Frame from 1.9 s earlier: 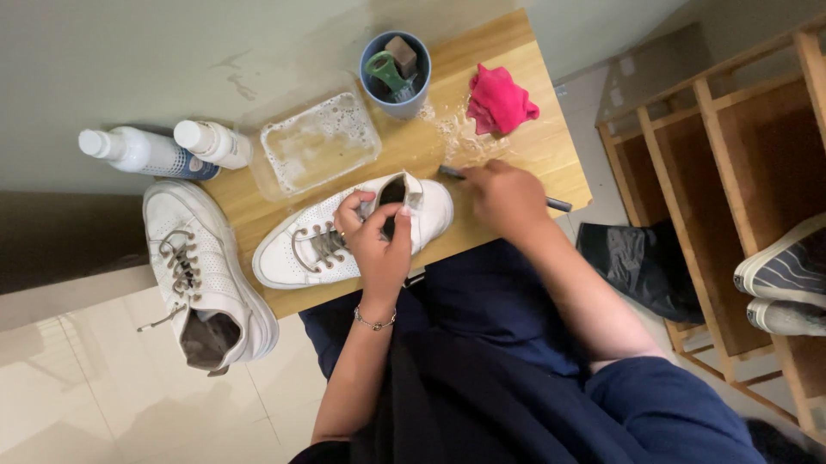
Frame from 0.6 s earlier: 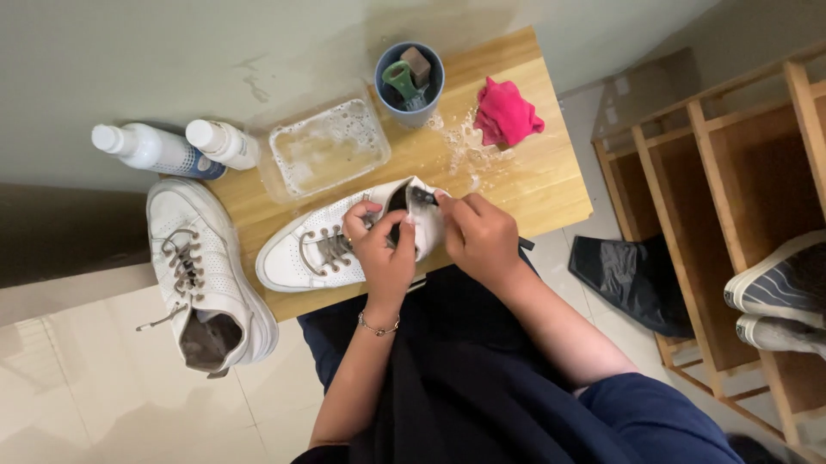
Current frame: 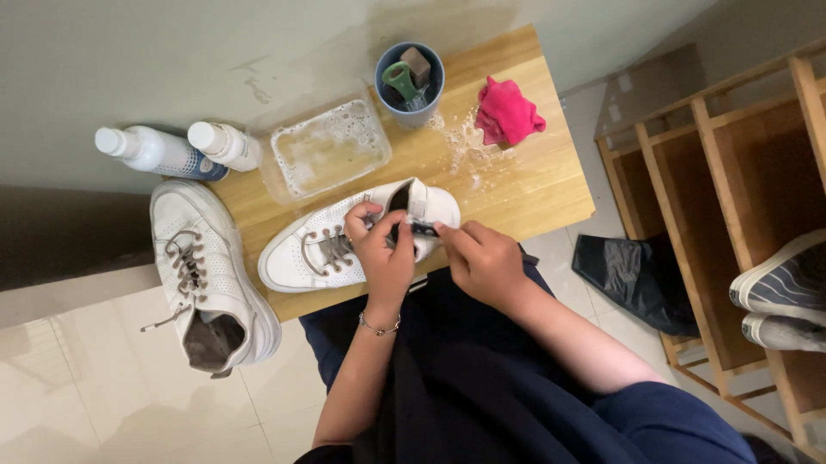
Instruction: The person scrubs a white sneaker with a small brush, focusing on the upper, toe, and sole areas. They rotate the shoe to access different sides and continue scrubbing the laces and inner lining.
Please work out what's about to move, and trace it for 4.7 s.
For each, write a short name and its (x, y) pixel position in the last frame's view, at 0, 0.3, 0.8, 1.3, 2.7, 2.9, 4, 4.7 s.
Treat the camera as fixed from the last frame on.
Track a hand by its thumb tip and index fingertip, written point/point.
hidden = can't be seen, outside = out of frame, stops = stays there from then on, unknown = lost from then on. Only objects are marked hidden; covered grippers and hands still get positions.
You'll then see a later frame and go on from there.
black toothbrush-style brush: (472, 245) (491, 204) (516, 202) (510, 242) (463, 241) (475, 231) (465, 241) (481, 218)
right hand: (450, 238)/(440, 237) (457, 198)/(452, 198) (468, 210)/(471, 214) (469, 236)/(467, 234) (439, 239)/(435, 230) (452, 216)/(449, 210) (439, 236)/(438, 228) (453, 207)/(452, 203)

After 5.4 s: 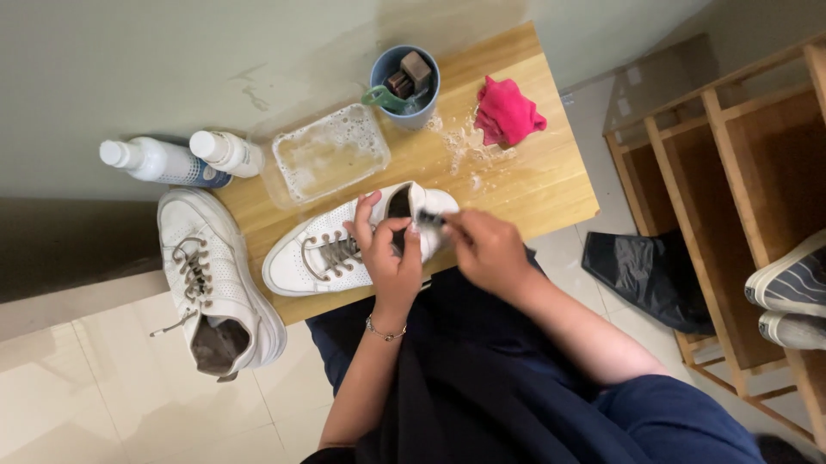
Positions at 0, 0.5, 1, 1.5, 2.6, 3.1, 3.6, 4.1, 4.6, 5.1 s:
black toothbrush-style brush: (476, 236) (477, 224) (471, 263) (489, 235) (494, 161) (495, 227) (486, 228) (482, 219) stops
left hand: (412, 225)/(410, 229) (411, 226)/(410, 226) (406, 226)/(406, 226) (407, 223)/(408, 222) (409, 215)/(401, 214) stops
right hand: (447, 230)/(446, 221) (447, 215)/(445, 207) (441, 260)/(442, 255) (458, 231)/(460, 231) (464, 162)/(462, 157) (465, 221)/(464, 215) (459, 220)/(459, 214) (464, 206)/(463, 201) (466, 211)/(461, 209) (455, 208)/(451, 206)

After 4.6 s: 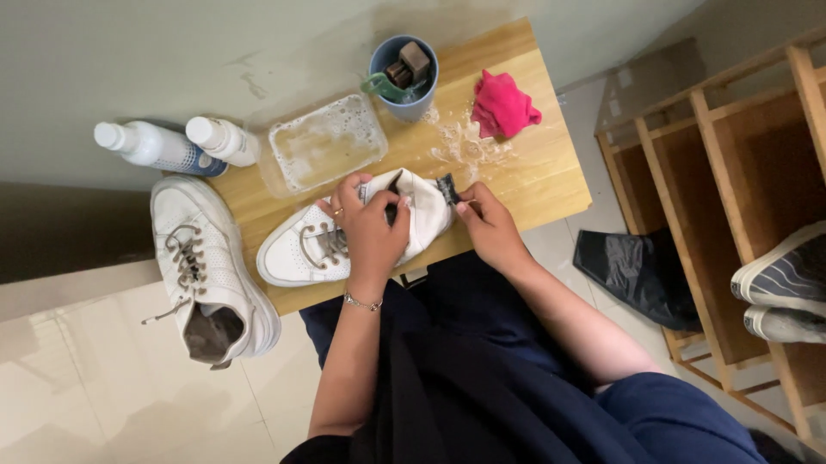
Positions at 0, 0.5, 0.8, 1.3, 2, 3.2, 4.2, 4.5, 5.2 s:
white sneaker: (354, 229) (353, 229) (352, 229) (353, 233) (359, 227) (358, 228) (352, 214) (339, 218) (262, 237)
black toothbrush-style brush: (476, 214) (473, 214) (474, 250) (496, 229) (495, 193) (463, 221) (488, 240) (475, 200) (436, 187)
left hand: (406, 203)/(396, 206) (404, 203)/(395, 205) (404, 202)/(393, 204) (422, 250)/(414, 186) (410, 218)/(411, 170) (400, 211)/(412, 175) (388, 221)/(374, 222) (339, 236)/(331, 237) (225, 278)/(227, 282)
right hand: (462, 203)/(457, 201) (451, 200)/(447, 198) (452, 240)/(452, 239) (469, 231)/(469, 224) (462, 202)/(466, 212) (428, 227)/(437, 238) (464, 252)/(471, 257) (444, 207)/(440, 208) (418, 188)/(411, 187)

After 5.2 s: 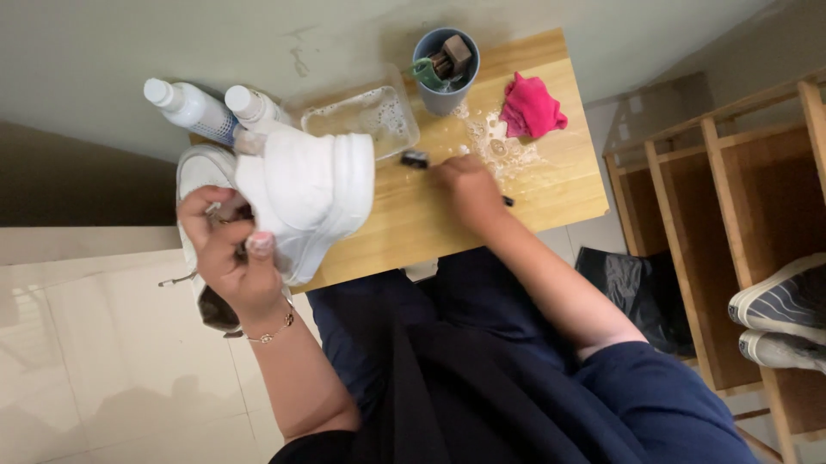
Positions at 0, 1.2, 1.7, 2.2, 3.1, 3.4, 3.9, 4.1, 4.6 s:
white sneaker: (297, 200) (383, 230) (383, 233) (382, 232) (384, 227) stops
black toothbrush-style brush: (457, 179) (509, 205) (514, 231) (530, 214) (500, 215) (495, 213) stops
left hand: (260, 234)/(257, 241) (474, 229)/(471, 203) (456, 238)/(453, 213) (455, 247)/(451, 219) (434, 214)/(419, 187) (432, 213)/(413, 189) (435, 215)/(411, 191) (432, 214)/(409, 194) (432, 215)/(399, 195)
right hand: (440, 179)/(433, 177) (501, 197)/(490, 188) (493, 224)/(483, 212) (504, 210)/(489, 193) (478, 214)/(469, 209) (470, 206)/(468, 211) (469, 208)/(471, 212) (463, 214)/(464, 209) (464, 209)/(462, 208)

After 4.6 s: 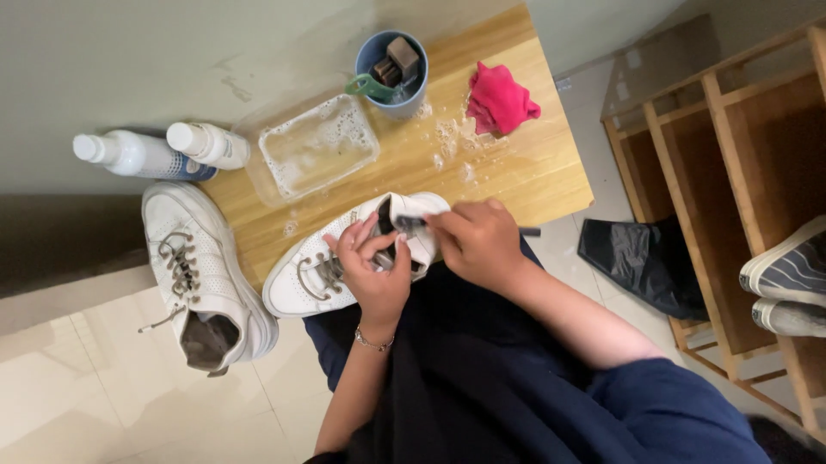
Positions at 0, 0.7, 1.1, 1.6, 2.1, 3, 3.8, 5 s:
left hand: (403, 237)/(363, 222) (401, 238)/(368, 237) (400, 238)/(368, 241) (399, 235)/(362, 245) (396, 237)/(362, 246) (399, 237)/(363, 250) (400, 241)/(367, 252) (398, 243)/(369, 254)
right hand: (436, 227)/(434, 226) (424, 220)/(424, 220) (431, 218)/(427, 216) (436, 232)/(434, 233) (447, 236)/(454, 239) (432, 212)/(429, 210) (442, 221)/(440, 221) (438, 217)/(435, 211)

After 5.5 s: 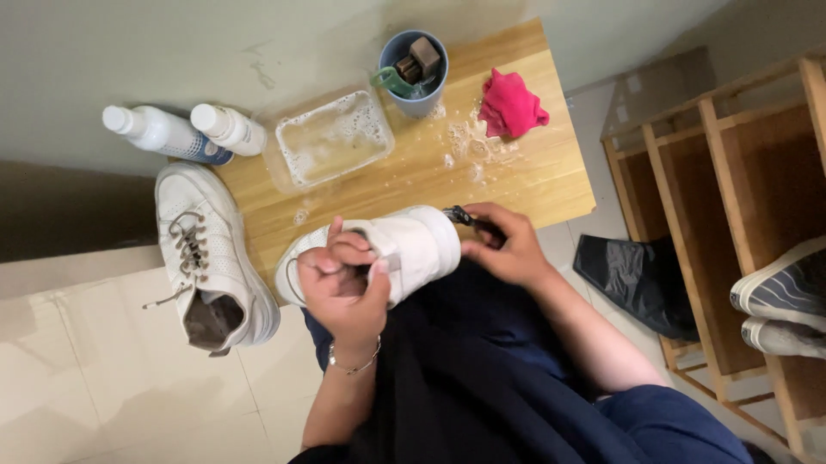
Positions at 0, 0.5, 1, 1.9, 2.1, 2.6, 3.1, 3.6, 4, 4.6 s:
white sneaker: (369, 258) (416, 307) (346, 299) (418, 221) (411, 221) (402, 222) (405, 214) (408, 210) stops
black toothbrush-style brush: (483, 227) (482, 307) (455, 258) (516, 215) (495, 227) (435, 267) (445, 251) (448, 233) (430, 243) (402, 255)
left hand: (385, 258)/(336, 272) (340, 341)/(314, 279) (243, 317)/(208, 298) (384, 293)/(318, 216) (378, 278)/(313, 211) (376, 282)/(303, 210) (377, 271)/(309, 214) (379, 270)/(319, 218) (376, 266)/(327, 222) (375, 268)/(329, 227)
right hand: (461, 245)/(465, 215) (446, 314)/(436, 291) (423, 252)/(413, 230) (487, 222)/(468, 198) (459, 258)/(473, 198) (400, 272)/(380, 262) (404, 258)/(391, 255) (406, 244)/(399, 245) (379, 264)/(386, 263) (355, 273)/(359, 275)

